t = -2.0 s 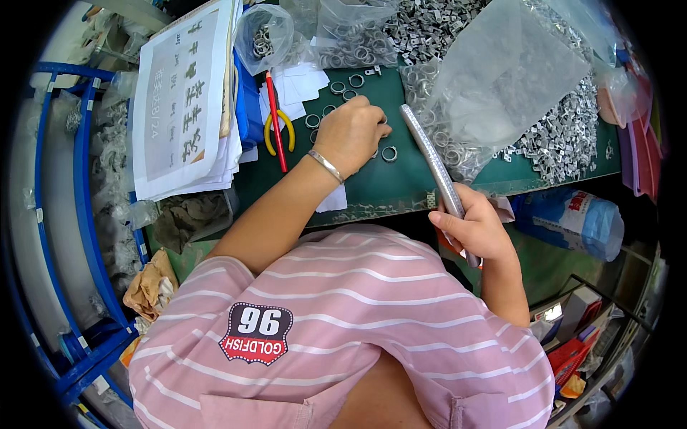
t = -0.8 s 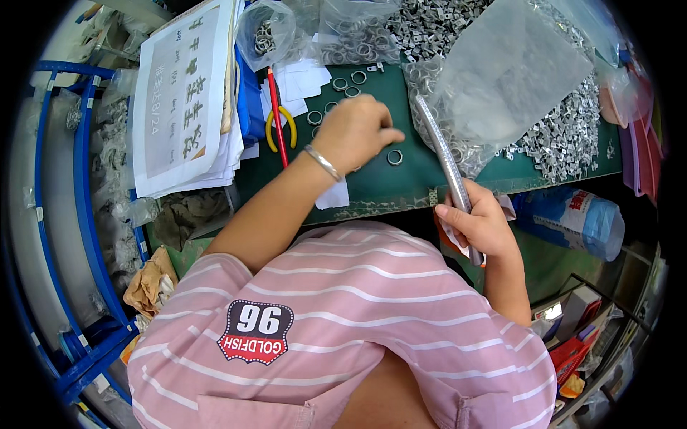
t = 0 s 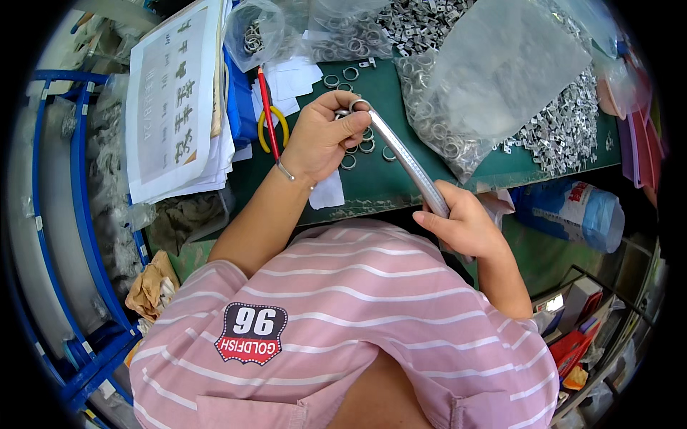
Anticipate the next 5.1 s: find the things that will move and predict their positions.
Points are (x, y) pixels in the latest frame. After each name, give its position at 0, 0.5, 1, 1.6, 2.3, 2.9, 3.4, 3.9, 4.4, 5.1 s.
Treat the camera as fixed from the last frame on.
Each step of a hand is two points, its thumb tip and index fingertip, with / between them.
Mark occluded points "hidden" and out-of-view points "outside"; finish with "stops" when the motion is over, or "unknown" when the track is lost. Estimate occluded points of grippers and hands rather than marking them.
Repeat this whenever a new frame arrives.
tapered metal ring sizing stick: (421, 178) (414, 183) (445, 173) (421, 180) (437, 168) (447, 165) (421, 171) (419, 169) (430, 172) (422, 173)
silver ring: (389, 153) (391, 152) (392, 151) (378, 129) outside hidden hidden hidden hidden hidden
silver ring: (360, 106) (405, 173) hidden hidden hidden hidden hidden hidden hidden hidden
silver ring: hidden hidden hidden hidden hidden hidden (396, 137) (360, 87) hidden hidden
silver ring: hidden hidden hidden hidden hidden hidden hidden hidden (356, 88) (385, 121)
left hand: (357, 107)/(364, 110) (401, 187)/(410, 149) (388, 154)/(385, 149) (381, 137)/(381, 110) outside (358, 99)/(346, 100) (389, 140)/(388, 96) (356, 100)/(363, 86) (356, 90)/(349, 88) (381, 127)/(378, 91)
right hand: (420, 218)/(434, 213) (412, 214)/(424, 205) (432, 206)/(446, 206) (416, 219)/(428, 212) (424, 204)/(440, 204) (431, 200)/(447, 202) (416, 209)/(430, 206) stops

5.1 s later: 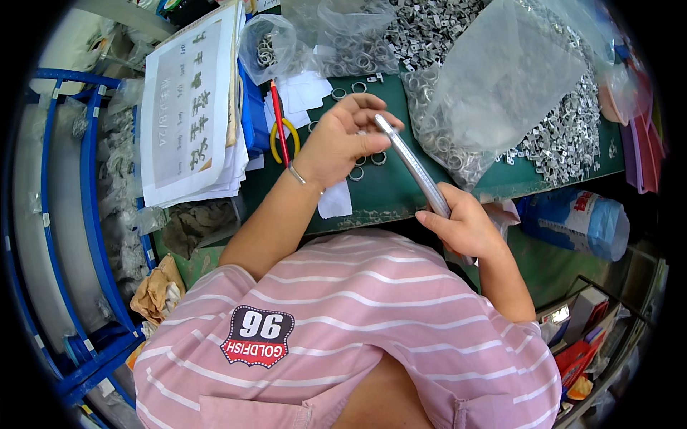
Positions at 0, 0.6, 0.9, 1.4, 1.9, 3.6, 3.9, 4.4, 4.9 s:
tapered metal ring sizing stick: (426, 184) (425, 173) (435, 191) (445, 186) (432, 191) (412, 183) (433, 177) (452, 174) (438, 177)
silver ring: (391, 134) (421, 164) hidden hidden hidden hidden hidden hidden hidden
silver ring: hidden hidden hidden hidden hidden (407, 177) (359, 53) hidden hidden
silver ring: (359, 88) (359, 88) (359, 88) (359, 88) (359, 88) (359, 88) (364, 91) (372, 97) (380, 103)
left hand: (387, 140)/(384, 106) (418, 177)/(423, 150) (345, 84)/(348, 75) (382, 164)/(378, 156) (369, 134)/(369, 124) (401, 187)/(410, 152) (363, 61)/(367, 50) (381, 42)/(369, 40) (376, 92)/(383, 93)
right hand: (422, 218)/(438, 214) (419, 211)/(433, 206) (432, 216)/(445, 210) (435, 213)/(446, 212) (426, 224)/(439, 223) (412, 216)/(426, 211) (423, 212)/(440, 212) (437, 205)/(451, 209) (427, 205)/(442, 207)

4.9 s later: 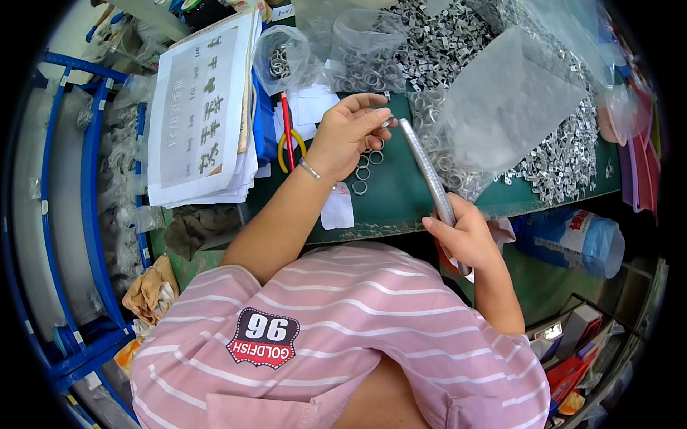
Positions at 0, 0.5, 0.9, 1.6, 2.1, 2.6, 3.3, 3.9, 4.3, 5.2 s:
tapered metal ring sizing stick: (438, 194) (424, 191) (430, 188) (424, 196) (419, 195) (441, 196) (437, 194) (436, 196) (422, 198) (433, 200)
silver ring: (388, 121) (420, 181) (369, 108) hidden hidden hidden hidden hidden hidden hidden
silver ring: (349, 111) (349, 111) (363, 122) (388, 143) (414, 185) hidden hidden hidden hidden hidden
silver ring: hidden hidden hidden hidden hidden hidden hidden hidden (384, 129) (336, 105)
left hand: (384, 111)/(390, 111) (416, 193)/(423, 167) (385, 121)/(383, 109) (387, 156)/(390, 127) (406, 182)/(413, 162) (371, 16)/(370, 7) (347, 141)/(344, 128) (372, 128)/(369, 120) (367, 131)/(373, 123) (347, 113)/(348, 99)
right hand: (427, 221)/(440, 223) (413, 222)/(428, 220) (425, 216)/(439, 212) (416, 227)/(431, 225) (411, 225)/(427, 223) (426, 227)/(441, 227) (421, 223)/(437, 224) (422, 224)/(437, 226) (413, 229)/(429, 230) (421, 232)/(434, 231)

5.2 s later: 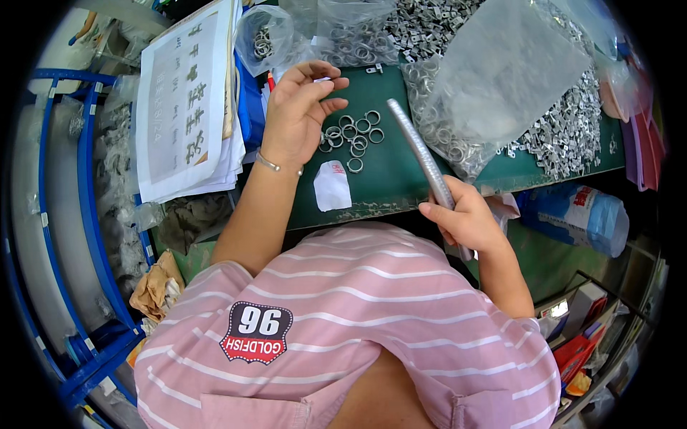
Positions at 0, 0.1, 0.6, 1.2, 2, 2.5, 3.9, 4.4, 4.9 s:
tapered metal ring sizing stick: (434, 175) (440, 173) (428, 179) (414, 179) (433, 173) (418, 171) (441, 169) (427, 178) (420, 176)
silver ring: hidden hidden (373, 113) (408, 170) hidden hidden hidden hidden hidden
silver ring: hidden hidden hidden hidden (372, 98) (410, 161) hidden hidden hidden
silver ring: hidden hidden hidden hidden hidden hidden hidden (382, 103) (411, 161)
left hand: (336, 87)/(336, 73) (361, 108)/(347, 100) (363, 108)/(367, 104) (401, 171)/(406, 152) (361, 98)/(368, 100) (396, 161)/(400, 138) (375, 112)/(376, 101) (375, 109)/(382, 95) (400, 161)/(406, 135)
right hand: (422, 209)/(436, 209) (427, 204)/(441, 203) (421, 212)/(435, 211) (409, 216)/(421, 212) (424, 208)/(438, 208) (412, 205)/(426, 204) (426, 197)/(442, 199) (419, 207)/(437, 207) (413, 209)/(428, 207)

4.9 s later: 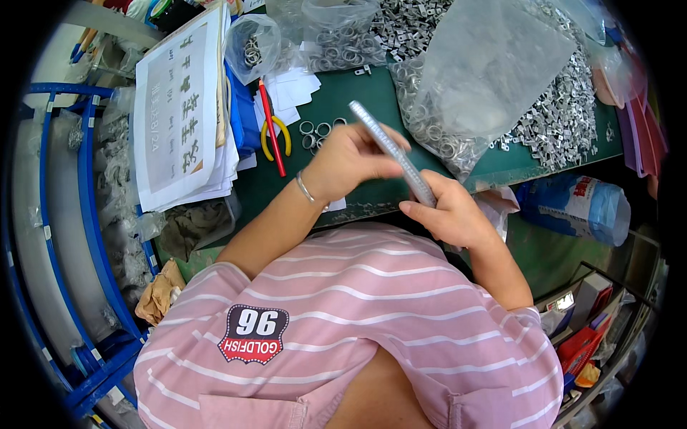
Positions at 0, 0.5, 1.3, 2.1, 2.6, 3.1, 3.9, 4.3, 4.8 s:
tapered metal ring sizing stick: (412, 174) (424, 171) (410, 180) (427, 180) (424, 178) (406, 183) (432, 173) (448, 168) (422, 181)
silver ring: hidden hidden hidden (354, 146) (354, 146) (354, 146) (354, 146) (382, 145) (362, 112)
left hand: (390, 160)/(396, 135) (349, 122)/(335, 120) (374, 156)/(380, 123) (338, 120)/(329, 115) (346, 129)/(348, 120) (376, 164)/(379, 140) outside (379, 149)/(384, 138) (365, 122)/(375, 101)
right hand: (406, 208)/(422, 204) (416, 204)/(431, 204) (407, 212)/(420, 207) (420, 212)/(435, 211) (417, 210)/(434, 208) (407, 214)/(418, 209) (422, 211)/(438, 209) (433, 203)/(449, 205) (418, 213)/(432, 212)

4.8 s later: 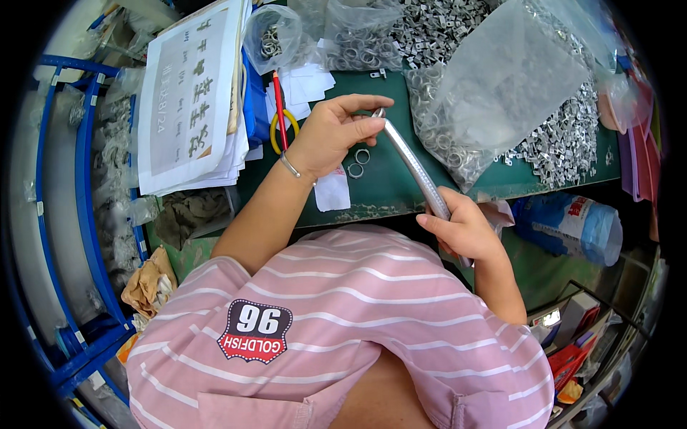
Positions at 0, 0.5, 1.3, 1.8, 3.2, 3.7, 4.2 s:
tapered metal ring sizing stick: (427, 188) (415, 183) (422, 189) (408, 186) (402, 188) (427, 189) (407, 192)
silver ring: (378, 114) (384, 138) hidden hidden hidden hidden hidden
silver ring: (362, 157) (365, 146) (370, 126) (404, 177) hidden hidden hidden
silver ring: (355, 169) (355, 169) (355, 169) hidden (396, 182) hidden hidden
left hand: (379, 124)/(390, 105) (374, 142)/(379, 125) (365, 126)/(375, 115) (396, 177)/(401, 163) (390, 194)/(391, 157) (345, 136)/(341, 129) (347, 129)/(351, 125)
right hand: (421, 219)/(435, 219) (410, 217)/(424, 215) (418, 219)/(431, 217) (405, 219)/(417, 213) (401, 221)/(413, 216) (418, 220)/(432, 219) (407, 222)/(415, 214)

